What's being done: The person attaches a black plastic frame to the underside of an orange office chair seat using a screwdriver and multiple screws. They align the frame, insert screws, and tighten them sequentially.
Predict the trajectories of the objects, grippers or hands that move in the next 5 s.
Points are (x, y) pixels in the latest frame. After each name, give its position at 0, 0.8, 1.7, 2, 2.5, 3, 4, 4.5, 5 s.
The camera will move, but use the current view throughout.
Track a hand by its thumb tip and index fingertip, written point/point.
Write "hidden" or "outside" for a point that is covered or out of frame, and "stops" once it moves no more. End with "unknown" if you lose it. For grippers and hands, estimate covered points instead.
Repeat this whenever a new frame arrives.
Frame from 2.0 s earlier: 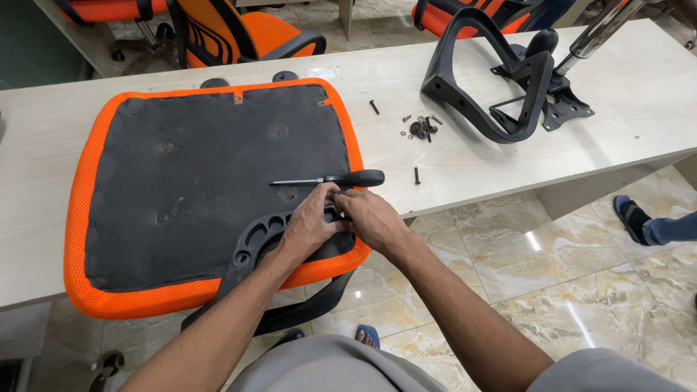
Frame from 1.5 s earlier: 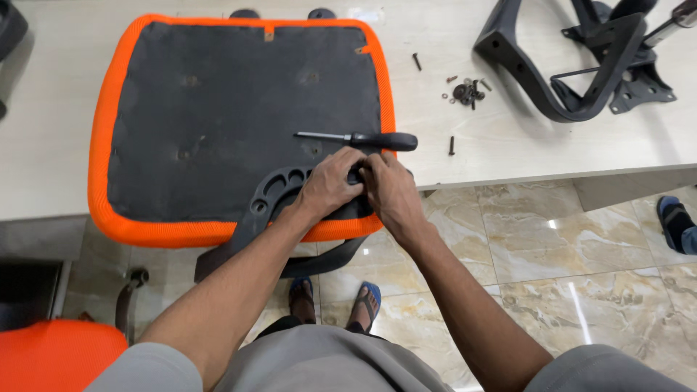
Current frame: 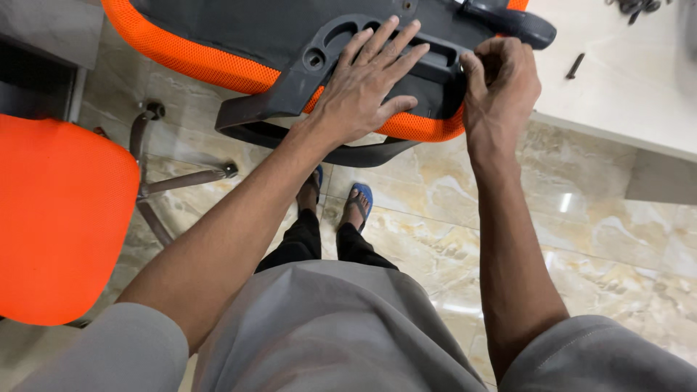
black plastic armrest frame: (344, 38) (326, 46) (357, 34) (354, 32) (353, 32) (355, 36) (357, 35) (352, 37) (352, 40)
long dark screw: hidden hidden hidden hidden hidden hidden hidden (538, 81) (578, 69)
left hand: (414, 105)/(426, 45) (419, 94)/(428, 43) (443, 83)/(455, 29) (449, 84)/(457, 31) (446, 84)/(454, 32) (449, 88)/(454, 37) stops
right hand: (469, 55)/(484, 56) (480, 49)/(482, 44) (466, 41)/(478, 43) (467, 65)/(467, 45) (473, 61)/(469, 40) (472, 78)/(471, 52) (495, 54)/(496, 50) (535, 91)/(539, 87) (577, 76)/(584, 68)

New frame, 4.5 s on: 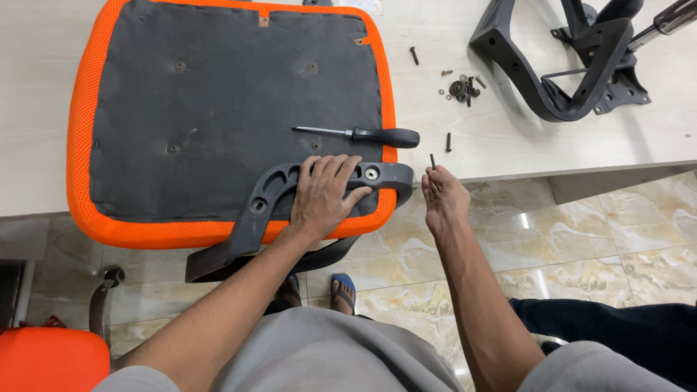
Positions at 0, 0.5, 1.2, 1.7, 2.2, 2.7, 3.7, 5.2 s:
black plastic armrest frame: (283, 179) (284, 180) (292, 174) (297, 173) (297, 171) (298, 171) (295, 173) (292, 173)
long dark screw: (432, 162) (456, 144) hidden hidden hidden hidden hidden hidden
pile of screws and washers: (463, 88) (463, 88) (463, 88) (461, 96) (450, 83) (427, 80) (431, 97) (425, 83)
right hand: (434, 170)/(435, 164) (458, 149)/(459, 143) (429, 119)/(437, 99) (429, 108)/(459, 82) (428, 97)/(446, 72) (404, 88)/(406, 67) (418, 105)/(426, 85) (417, 95)/(427, 72)

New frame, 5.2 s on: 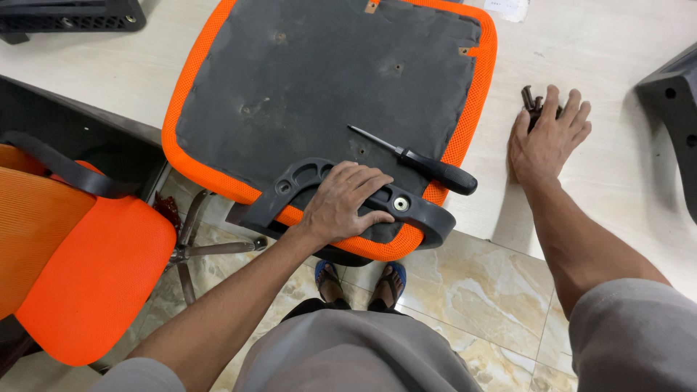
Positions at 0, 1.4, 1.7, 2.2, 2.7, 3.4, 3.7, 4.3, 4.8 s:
black plastic armrest frame: (313, 173) (312, 173) (310, 174) (308, 175) (307, 174) (307, 175) (307, 174) (352, 188) (331, 179)
black-handled screwdriver: (420, 162) (594, 154) (596, 166) (595, 184) stops
pile of screws and washers: (536, 107) (543, 121) stops
small silver washer: (401, 203) (401, 203) (401, 203) hidden hidden (496, 179) (504, 175) (524, 167) (524, 167)
left hand: (392, 222)/(389, 177) (387, 218)/(383, 176) (387, 219)/(384, 177) (385, 219)/(382, 177) (385, 218)/(382, 176) (386, 222)/(382, 178) (387, 221)/(382, 177) (375, 214)/(361, 164) (286, 212)/(258, 188)
right hand: (522, 118)/(550, 91) (575, 177)/(601, 178) (573, 174)/(613, 166) (391, 208)/(396, 196) (399, 191)/(410, 191) (508, 165)/(499, 177) (525, 151)/(524, 152) (409, 237)/(438, 207) (416, 239)/(444, 218)

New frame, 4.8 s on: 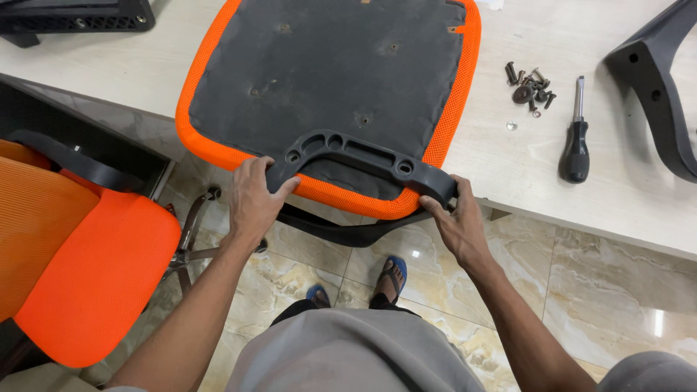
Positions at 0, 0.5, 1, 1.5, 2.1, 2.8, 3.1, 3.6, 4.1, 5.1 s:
black plastic armrest frame: (340, 147) (304, 190) (117, 193) outside (137, 138) (360, 184) (365, 164) (365, 149) (373, 154) (375, 149)
left hand: (296, 182)/(269, 160) (254, 205)/(236, 185) (85, 226)/(58, 228) outside (64, 194)/(90, 192) (284, 185)/(296, 205) (304, 172)/(310, 194) (317, 150)/(303, 143) (334, 181)/(315, 151) (319, 204)/(305, 157)
right hand: (421, 197)/(444, 180) (364, 264)/(399, 251) (188, 213)/(231, 176) (88, 187)/(135, 159) (235, 222)/(253, 209) (447, 251)/(480, 243) (460, 215)/(505, 186) (457, 193)/(480, 175) (463, 189)/(486, 173) (463, 186)/(486, 171)

